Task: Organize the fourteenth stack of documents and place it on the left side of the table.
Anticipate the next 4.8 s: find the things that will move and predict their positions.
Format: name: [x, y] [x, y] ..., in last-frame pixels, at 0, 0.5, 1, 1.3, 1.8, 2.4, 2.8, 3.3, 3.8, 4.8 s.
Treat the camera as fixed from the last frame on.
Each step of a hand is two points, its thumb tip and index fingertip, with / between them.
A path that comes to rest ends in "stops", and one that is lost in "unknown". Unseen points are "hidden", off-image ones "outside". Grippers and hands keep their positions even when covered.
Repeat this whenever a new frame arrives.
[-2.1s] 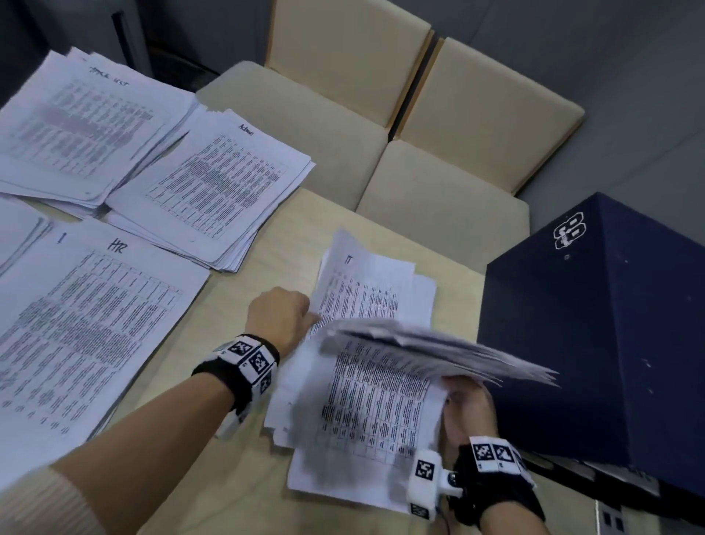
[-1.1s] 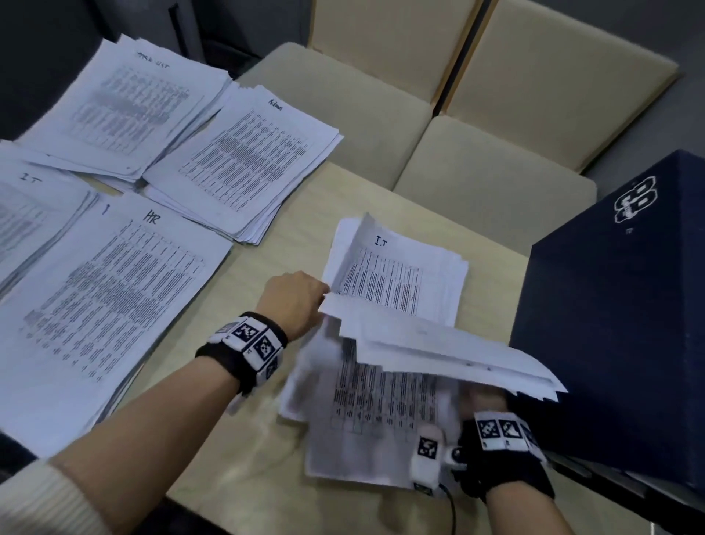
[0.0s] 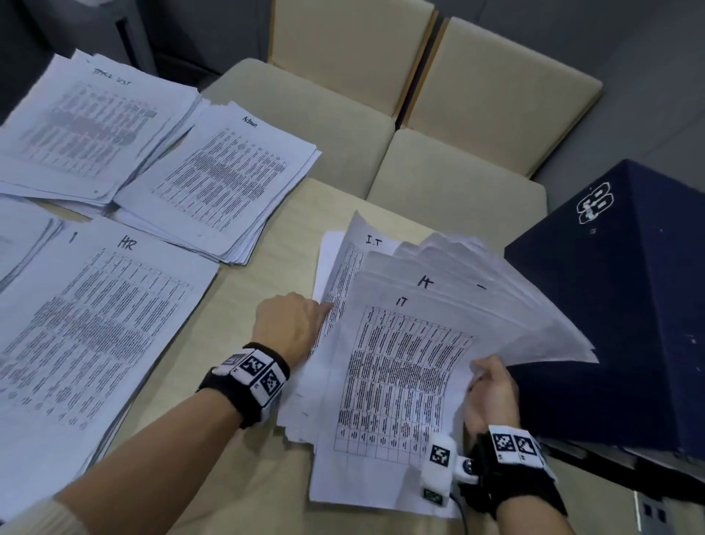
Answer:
thick stack of papers marked IT: [405, 370] [402, 370] [397, 355] [392, 363] [391, 366] [389, 357] [389, 368] stops
left hand: [333, 297]/[303, 323] [338, 275]/[366, 322] [316, 304]/[309, 317] [330, 304]/[307, 317] [317, 320]/[350, 316] [325, 315]/[310, 317] [316, 310]/[302, 313] [311, 304]/[307, 312] [313, 322]/[315, 305] [314, 293]/[290, 311]
right hand: [471, 364]/[485, 373] [461, 356]/[468, 357] [456, 352]/[461, 342] [460, 349]/[465, 348] [450, 339]/[457, 328] [452, 346]/[453, 336] [459, 348]/[471, 343] [442, 337]/[465, 325] [452, 350]/[452, 341] [446, 348]/[445, 340]

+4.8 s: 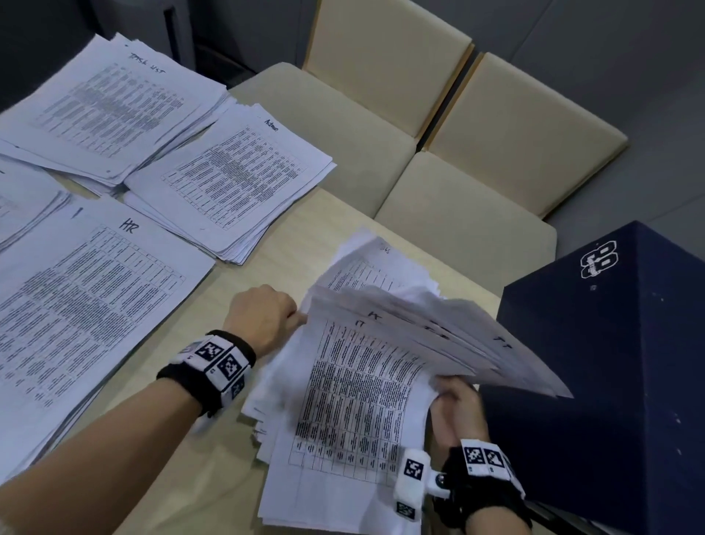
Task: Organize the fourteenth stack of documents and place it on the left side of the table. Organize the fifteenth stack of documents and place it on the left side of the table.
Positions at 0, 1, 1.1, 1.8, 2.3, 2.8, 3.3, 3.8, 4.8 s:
thick stack of papers marked IT: [366, 392] [374, 361] [389, 321] [425, 304] [426, 224] [166, 207] outside outside outside
papers marked TASKLIST: hidden hidden hidden hidden hidden [393, 319] [393, 319] [393, 319] [379, 363]
left hand: [304, 305]/[276, 320] [331, 305]/[333, 286] [335, 285]/[337, 268] [401, 287]/[380, 244] [298, 286]/[276, 275] [25, 245]/[18, 258] outside [110, 220]/[107, 213] [312, 333]/[286, 316]
right hand: [428, 383]/[428, 374] [431, 333]/[439, 334] [451, 319]/[457, 314] [491, 330]/[518, 316] [459, 286]/[463, 286] [256, 302]/[254, 309] [198, 329]/[203, 340] [276, 314]/[274, 313] [426, 382]/[424, 410]

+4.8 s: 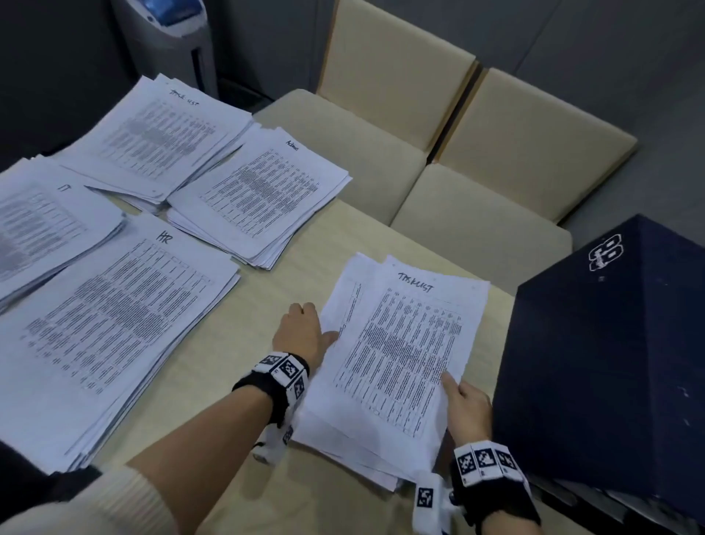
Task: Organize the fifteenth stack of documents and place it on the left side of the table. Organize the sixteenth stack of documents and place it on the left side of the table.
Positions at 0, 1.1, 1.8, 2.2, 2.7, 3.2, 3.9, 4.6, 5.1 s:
papers marked TASKLIST: [399, 362] [379, 336] [147, 221] [164, 145] [155, 141] stops
paper sheet marked I.T: hidden hidden [363, 325] [363, 325] [363, 325] [363, 325] [361, 366] [403, 364] [329, 308]
left hand: [336, 331]/[311, 316] [310, 303]/[308, 307] [47, 194]/[52, 199] [89, 112]/[93, 121] [169, 125]/[157, 113] [296, 285]/[290, 284] [319, 321]/[300, 325] [314, 307]/[303, 300] [264, 296]/[260, 300]
right hand: [445, 375]/[444, 402] [417, 359]/[415, 356] [312, 321]/[308, 321] [251, 324]/[248, 326] [254, 306]/[253, 303] [402, 341]/[417, 342] [404, 374]/[420, 374] [433, 389]/[436, 388] [385, 332]/[380, 329]

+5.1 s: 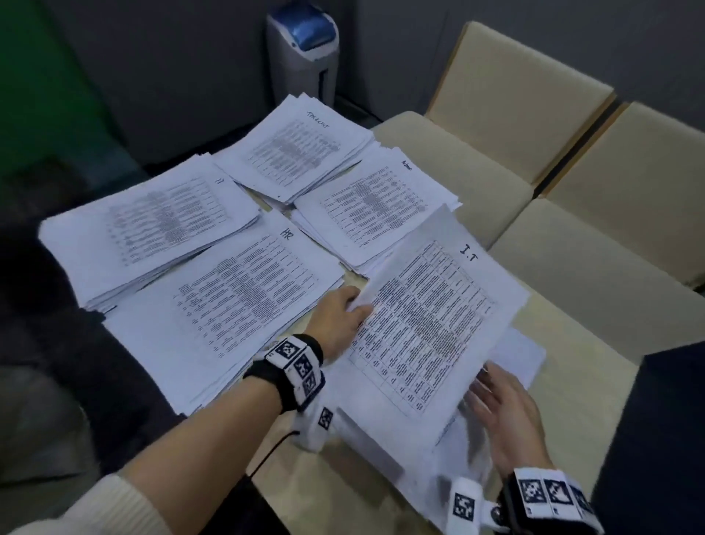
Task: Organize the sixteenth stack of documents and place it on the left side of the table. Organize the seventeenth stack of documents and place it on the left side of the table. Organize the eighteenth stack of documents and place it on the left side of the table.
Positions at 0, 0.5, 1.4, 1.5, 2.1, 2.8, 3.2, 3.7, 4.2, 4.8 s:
paper sheet marked I.T: [424, 329] [180, 240] [175, 217] stops
papers marked ADMIN: [463, 441] [463, 441] [463, 441] [463, 441] [475, 408] [486, 419] [480, 424] [490, 398] [416, 303] [382, 201]
left hand: [368, 305]/[362, 307] [122, 212]/[107, 220] [374, 300]/[371, 283] [394, 322]/[383, 304] [412, 336]/[393, 323] [414, 324]/[389, 337] [410, 364]/[426, 355] [417, 340]/[395, 322] [377, 265]/[371, 278] [354, 179]/[342, 167]
right hand: [483, 368]/[478, 364] [323, 357]/[318, 357] [462, 392]/[477, 403] [471, 397]/[494, 414] [530, 439]/[541, 445] [523, 463]/[523, 454] [521, 462]/[529, 455] [539, 442]/[541, 432] [496, 369]/[497, 360] [476, 381]/[505, 405]

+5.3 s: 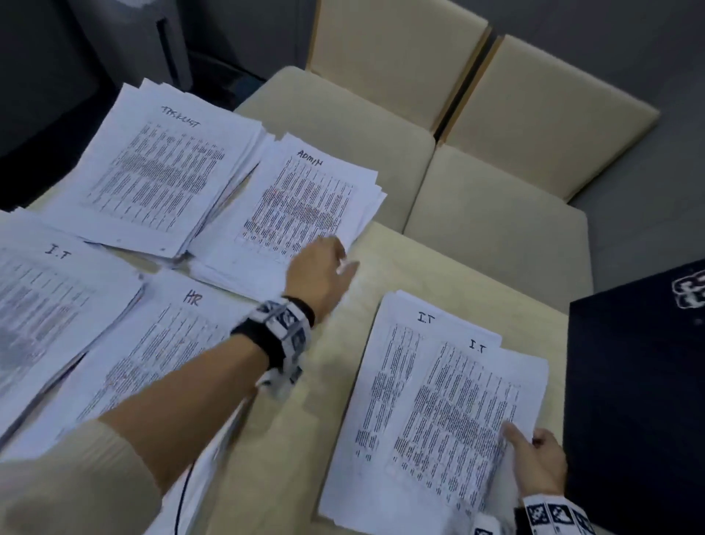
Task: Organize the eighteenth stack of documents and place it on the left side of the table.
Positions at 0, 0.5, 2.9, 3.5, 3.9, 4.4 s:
bundle of papers marked I.T: [454, 430] outside outside outside outside outside
left hand: [360, 267]/[341, 263] [381, 373]/[362, 395] [378, 399]/[364, 401] [422, 388]/[386, 389] [401, 369]/[384, 353] [387, 372]/[372, 383]
right hand: [502, 425]/[511, 437] [509, 463]/[508, 448] [514, 460]/[515, 456] [509, 452]/[502, 441] [519, 460]/[515, 450] [513, 453]/[522, 435]

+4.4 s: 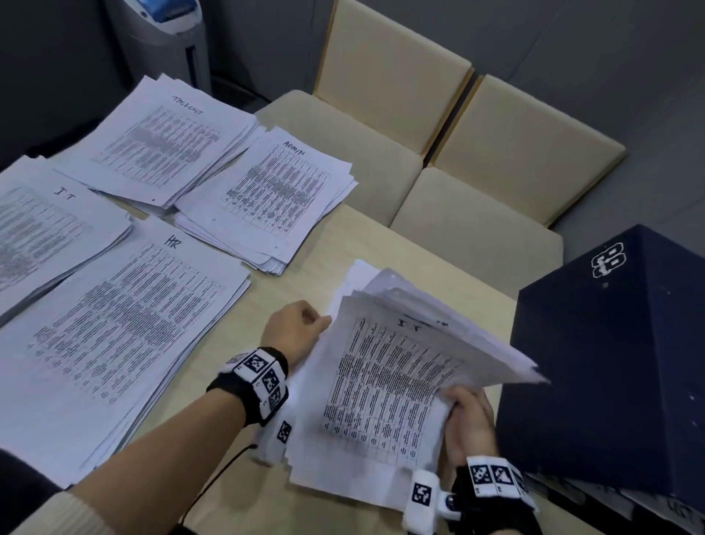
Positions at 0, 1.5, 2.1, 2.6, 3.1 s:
bundle of papers marked I.T: [388, 388] [384, 396] [386, 370] [386, 374] [386, 393]
left hand: [332, 313]/[319, 325] [337, 306]/[325, 307] [348, 307]/[341, 301] [331, 307]/[326, 282] [378, 315]/[381, 323]
right hand: [440, 395]/[448, 379] [443, 394]/[452, 396] [437, 374]/[435, 367] [441, 385]/[434, 366] [440, 381]/[436, 384]

